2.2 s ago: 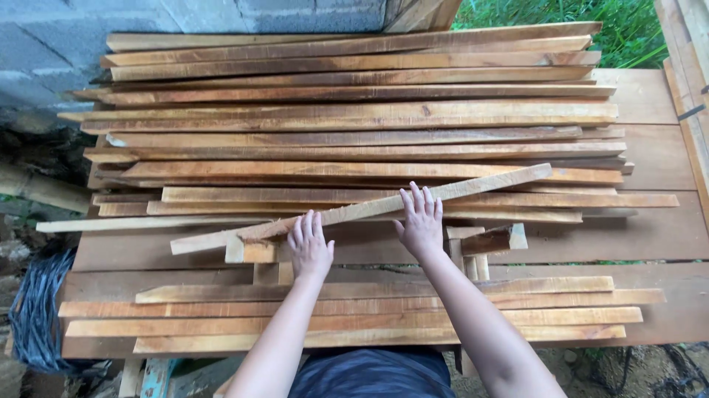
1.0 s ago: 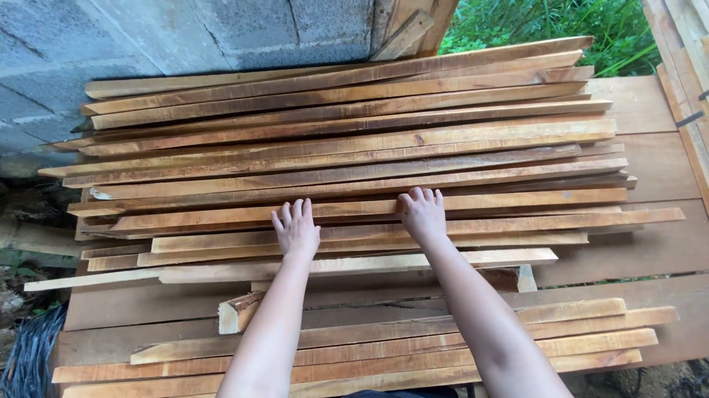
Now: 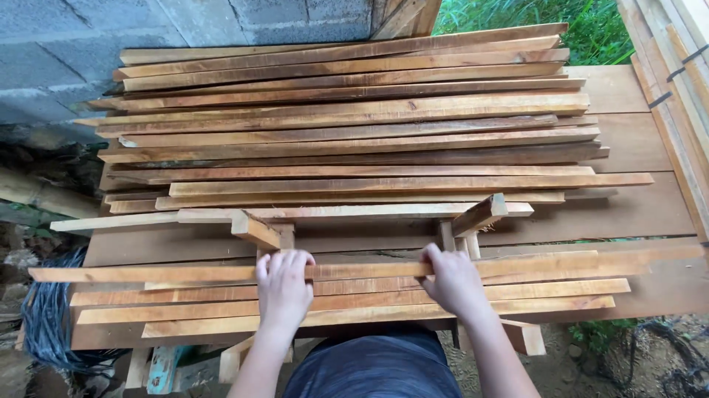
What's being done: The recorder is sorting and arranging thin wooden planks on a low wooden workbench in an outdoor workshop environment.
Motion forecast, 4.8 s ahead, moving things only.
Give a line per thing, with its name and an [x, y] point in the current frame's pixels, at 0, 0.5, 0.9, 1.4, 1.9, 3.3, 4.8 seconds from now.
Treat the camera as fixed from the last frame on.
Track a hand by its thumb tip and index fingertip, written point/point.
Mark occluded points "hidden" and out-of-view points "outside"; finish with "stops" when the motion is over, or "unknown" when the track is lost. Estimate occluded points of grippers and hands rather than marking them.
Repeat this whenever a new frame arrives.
long orange plank with angled end: [368, 270] [383, 319] [384, 313] stops
left hand: [305, 286]/[310, 266] [333, 327]/[319, 313] [336, 326]/[326, 307] [329, 325]/[327, 304] [340, 326]/[338, 305] [347, 331]/[340, 310] [343, 322]/[343, 305]
right hand: [425, 284]/[427, 263] [398, 325]/[410, 307] [398, 322]/[399, 303] [404, 321]/[403, 301] [394, 324]/[393, 305] [384, 324]/[387, 305] [374, 322]/[381, 304]

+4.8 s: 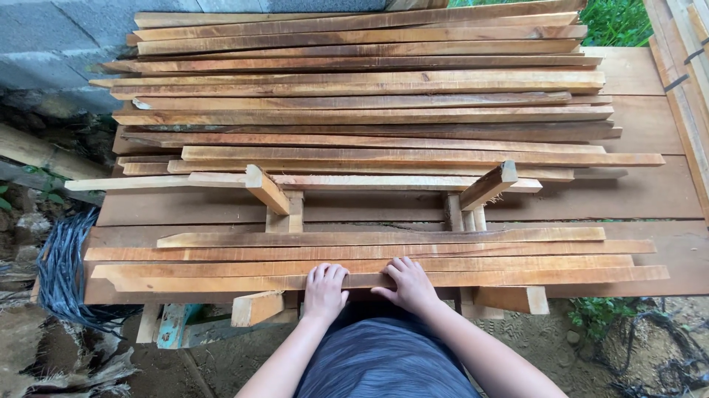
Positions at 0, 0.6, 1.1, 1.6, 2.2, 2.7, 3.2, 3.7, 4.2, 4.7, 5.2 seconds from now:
medium pale pinkish plank: [366, 181] [366, 181] [362, 189] [358, 147] [360, 253] [367, 258] [369, 268] stops
left hand: [346, 292]/[346, 275] [353, 221]/[348, 206] [326, 203]/[325, 186] [321, 159]/[323, 141] [321, 267]/[325, 248] [342, 271]/[331, 252] [352, 284]/[343, 261] [350, 287]/[345, 269] [353, 287]/[350, 260] [358, 291]/[348, 259] [360, 295]/[352, 262]
right hand: [377, 290]/[384, 274] [388, 198]/[399, 182] [401, 201]/[404, 181] [422, 163]/[426, 140] [422, 262]/[425, 243] [402, 266]/[411, 250] [400, 270]/[411, 260] [395, 279]/[407, 271] [392, 276]/[397, 261] stops

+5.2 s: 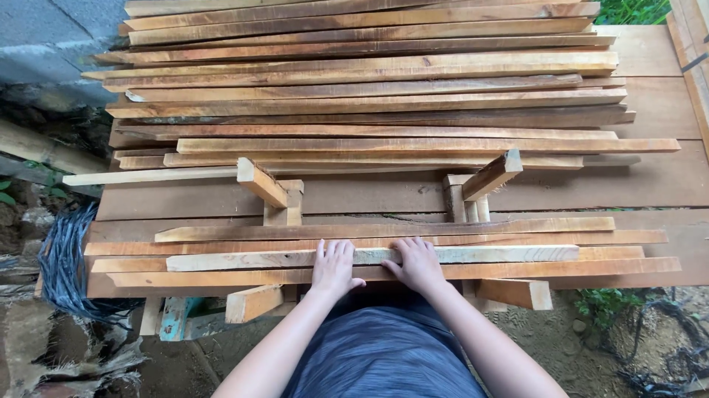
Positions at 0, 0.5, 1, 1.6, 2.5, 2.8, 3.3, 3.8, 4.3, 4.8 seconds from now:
long tan-brown plank: [428, 145] [428, 145] [428, 145] [428, 145] [428, 145] [421, 153] [419, 163] [421, 166] [405, 98] [416, 23]
golden yellow plank: [373, 160] [373, 160] [373, 160] [373, 160] [373, 160] [368, 162] [366, 162] [363, 156] [334, 61] [364, 36]
left hand: [359, 284]/[351, 250] [359, 282]/[352, 247] [361, 281]/[355, 249] [366, 281]/[360, 252] [358, 177]/[350, 149] [331, 171]/[326, 146] [327, 173]/[330, 157] [321, 178]/[322, 154] [312, 89]/[314, 65] [337, 169]/[336, 147]
right hand: [387, 263]/[392, 247] [383, 264]/[391, 253] [382, 259]/[386, 248] [368, 250]/[385, 225] [390, 177]/[399, 141] [408, 167]/[406, 141] [412, 171]/[412, 151] [413, 158]/[414, 152] [425, 94]/[421, 72] [405, 164]/[410, 136]

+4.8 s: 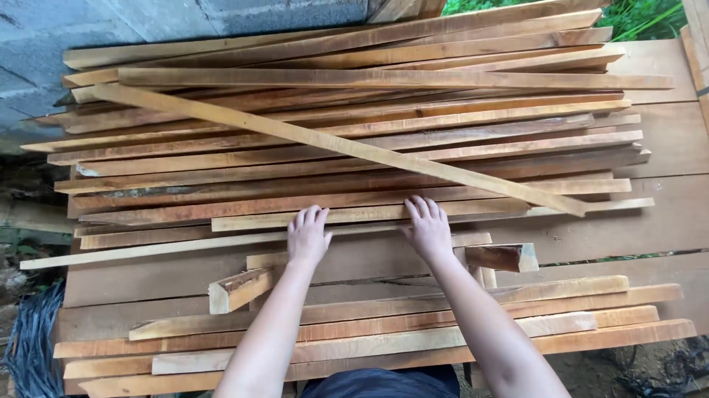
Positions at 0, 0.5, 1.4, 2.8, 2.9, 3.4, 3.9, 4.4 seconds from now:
short tan plank: [371, 213] [347, 186] [365, 189] stops
long thin cream plank: [339, 230] [339, 230] [345, 234] [374, 312] [358, 314] [354, 325] stops
left hand: [330, 236]/[327, 212] [330, 195]/[327, 177] [317, 239]/[316, 230] [350, 318]/[351, 298] [350, 319]/[351, 300] [358, 338]/[351, 310] stops
right hand: [403, 229]/[407, 201] [414, 195]/[416, 178] [396, 231]/[400, 224] [381, 319]/[389, 300] [379, 320]/[389, 301] [379, 326]/[389, 310] stops

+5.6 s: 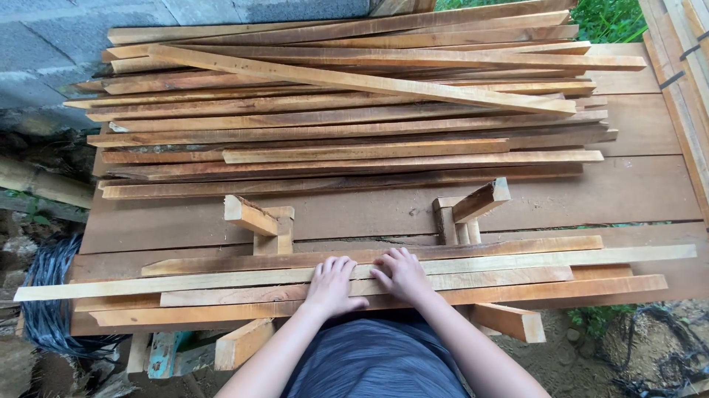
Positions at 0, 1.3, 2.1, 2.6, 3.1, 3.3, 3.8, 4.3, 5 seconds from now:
long brown and peach plank: [348, 132] [348, 132] [341, 134] [367, 123] [368, 263] [369, 255] [365, 255] [373, 252] [375, 255]
left hand: [364, 303]/[355, 264] [370, 231]/[359, 225] [317, 147]/[316, 135] [318, 138]/[319, 116] [346, 275]/[346, 257] [341, 263]/[343, 249] [341, 255]/[340, 246] [343, 257]/[338, 249] [348, 276]/[337, 253]
right hand: [374, 272]/[377, 264] [364, 215]/[368, 220] [405, 140]/[407, 127] [439, 141]/[446, 113] [401, 270]/[402, 258] [388, 260]/[391, 251] [381, 246]/[381, 245] [377, 247]/[378, 246] [373, 266]/[381, 249]

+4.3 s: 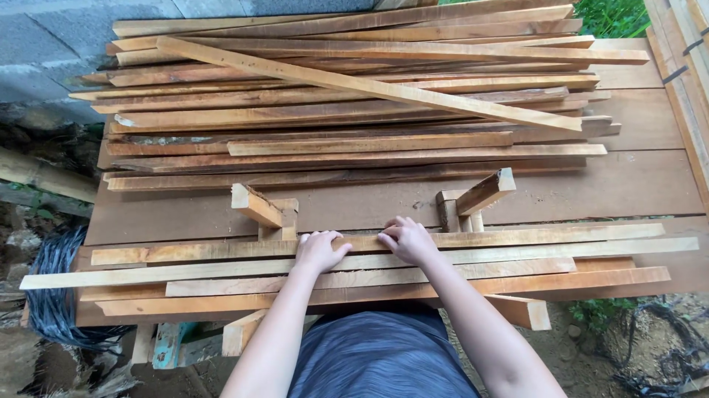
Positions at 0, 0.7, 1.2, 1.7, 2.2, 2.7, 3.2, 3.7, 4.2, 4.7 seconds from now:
golden yellow plank: [369, 86] [369, 86] [369, 86] [369, 86] [369, 86] [369, 86] [369, 86] [369, 86] [370, 106] [363, 133]
long brown and peach plank: [377, 242] [379, 245] [375, 247] [376, 247] [384, 250] [376, 257] [374, 254] [378, 258] [380, 265] [380, 265]
left hand: [347, 247]/[341, 240] [351, 266]/[340, 244] [350, 267]/[339, 245] [349, 266]/[339, 246] [364, 273]/[343, 238] [366, 314]/[354, 256] [366, 311]/[356, 253] [374, 270]/[354, 256] [337, 124]/[327, 97] [331, 123]/[316, 114]
right hand: [381, 237]/[382, 236] [377, 256]/[384, 239] [369, 255]/[373, 236] [365, 252]/[377, 244] [364, 248]/[379, 251] [353, 249]/[385, 261] [352, 245]/[381, 256] [352, 247]/[371, 254] [402, 127]/[407, 97] [401, 131]/[405, 120]

